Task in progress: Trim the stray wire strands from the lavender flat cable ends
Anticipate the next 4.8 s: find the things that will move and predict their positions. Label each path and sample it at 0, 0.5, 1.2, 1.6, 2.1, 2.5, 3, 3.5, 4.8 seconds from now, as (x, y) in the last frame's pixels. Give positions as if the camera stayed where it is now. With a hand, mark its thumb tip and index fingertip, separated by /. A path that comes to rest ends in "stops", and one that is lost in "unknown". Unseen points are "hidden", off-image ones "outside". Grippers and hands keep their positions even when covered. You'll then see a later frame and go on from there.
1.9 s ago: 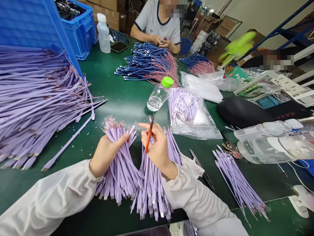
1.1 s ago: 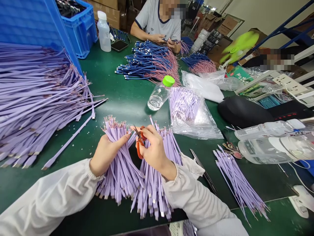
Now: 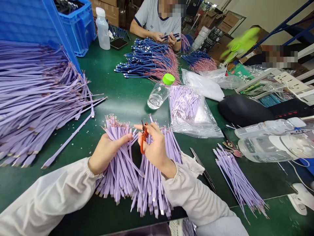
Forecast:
left hand: (134, 133)/(131, 132) (135, 132)/(134, 132) (139, 138)/(136, 139) (134, 135)/(131, 135) (134, 134)/(130, 134) (132, 132)/(127, 135) (131, 131)/(129, 132) (133, 133)/(130, 130) (133, 132)/(132, 132)
right hand: (141, 134)/(135, 132) (139, 134)/(131, 124) (138, 131)/(135, 127) (144, 131)/(139, 127) (140, 136)/(130, 128) (144, 136)/(134, 134) (143, 134)/(137, 130) (141, 135)/(137, 139) (142, 134)/(134, 130)

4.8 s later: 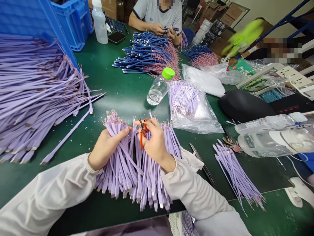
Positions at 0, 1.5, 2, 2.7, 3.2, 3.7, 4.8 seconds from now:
orange-handled scissors: (143, 130) (142, 132) (143, 128) (143, 129) (151, 123) (143, 131) (146, 124)
right hand: (141, 130)/(134, 126) (141, 130)/(135, 130) (149, 129)/(142, 124) (151, 126)/(144, 124) (143, 125)/(142, 118) (141, 131)/(131, 125) (137, 124)/(138, 128)

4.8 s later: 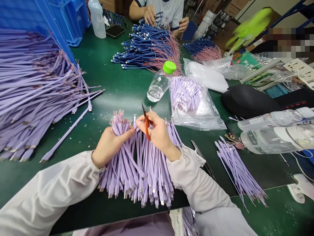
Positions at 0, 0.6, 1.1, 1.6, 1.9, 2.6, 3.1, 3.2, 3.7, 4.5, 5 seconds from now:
orange-handled scissors: (146, 121) (149, 120) (144, 129) (145, 127) (148, 125) (141, 128) (145, 123) (145, 123) (145, 128) (142, 127) (142, 125)
left hand: (136, 129)/(134, 130) (136, 128)/(136, 126) (132, 126)/(131, 122) (134, 127)/(132, 126) (135, 127)/(132, 125) (132, 126)/(129, 129) (135, 127)/(136, 127) (133, 127)/(134, 126) (134, 126)/(130, 127) (132, 125)/(131, 130) (134, 127)/(135, 129)
right hand: (136, 121)/(138, 125) (143, 121)/(142, 122) (142, 129)/(132, 125) (141, 125)/(133, 123) (142, 124)/(134, 122) (140, 127)/(129, 121) (139, 123)/(139, 126) (141, 122)/(139, 122) (140, 125)/(134, 124) (137, 126)/(130, 119) (133, 124)/(133, 122)

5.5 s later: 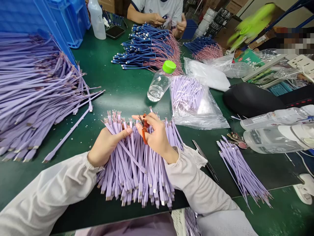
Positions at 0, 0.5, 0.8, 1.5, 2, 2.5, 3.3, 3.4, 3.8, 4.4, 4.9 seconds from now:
left hand: (134, 127)/(132, 124) (135, 128)/(135, 125) (134, 127)/(131, 128) (132, 125)/(131, 128) (131, 124)/(129, 128) (131, 125)/(129, 127) (131, 126)/(130, 130) (132, 127)/(132, 126) (130, 124)/(129, 128) (130, 124)/(129, 121) (128, 123)/(126, 123)
right hand: (138, 124)/(133, 120) (137, 123)/(137, 124) (140, 123)/(136, 119) (136, 126)/(137, 120) (150, 130)/(148, 132) (150, 130)/(150, 135) (146, 130)/(150, 134) (146, 126)/(148, 130) (140, 124)/(135, 120) (139, 126)/(132, 120) (129, 136)/(133, 138)

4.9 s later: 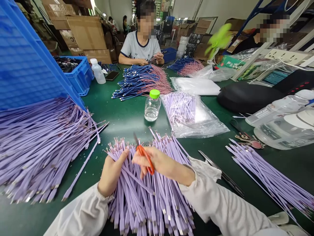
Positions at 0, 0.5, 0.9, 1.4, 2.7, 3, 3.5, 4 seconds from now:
orange-handled scissors: (142, 153) (139, 161) (139, 162) (141, 153) (145, 145) (146, 146) (142, 150) (144, 143)
left hand: (130, 148)/(129, 148) (129, 148)/(129, 147) (130, 148)/(129, 150) (128, 148)/(129, 148) (132, 151)/(129, 158) (134, 153)/(134, 153) (133, 152)/(132, 153) (139, 156)/(136, 157)
right hand: (130, 160)/(135, 162) (127, 166)/(136, 175) (128, 168)/(136, 175) (132, 157)/(134, 161) (145, 145)/(135, 137) (145, 146)/(138, 143) (140, 151)/(130, 142) (136, 148)/(135, 146)

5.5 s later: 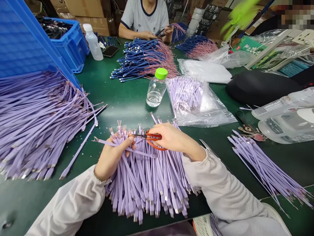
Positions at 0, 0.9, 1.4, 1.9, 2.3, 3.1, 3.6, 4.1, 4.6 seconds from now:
orange-handled scissors: (149, 138) (148, 139) (149, 130) (145, 135) (145, 134) (147, 127) (133, 150) (120, 159) (136, 163)
bunch of lavender flat cables: (125, 168) (125, 167) (125, 168) (124, 168) (125, 168) (125, 171) (118, 169) (77, 165) (115, 168)
left hand: (137, 136)/(133, 141) (136, 136)/(132, 140) (135, 138)/(134, 141) (134, 136)/(131, 137) (134, 136)/(132, 135) (138, 140)/(140, 138) (125, 131)/(126, 135) (87, 125)/(86, 131) (125, 139)/(122, 135)
right hand: (152, 139)/(156, 143) (152, 140)/(156, 144) (147, 131)/(147, 135) (142, 135)/(138, 136) (142, 133)/(135, 129) (139, 129)/(143, 133) (134, 146)/(131, 149) (123, 159)/(119, 160) (142, 157)/(142, 166)

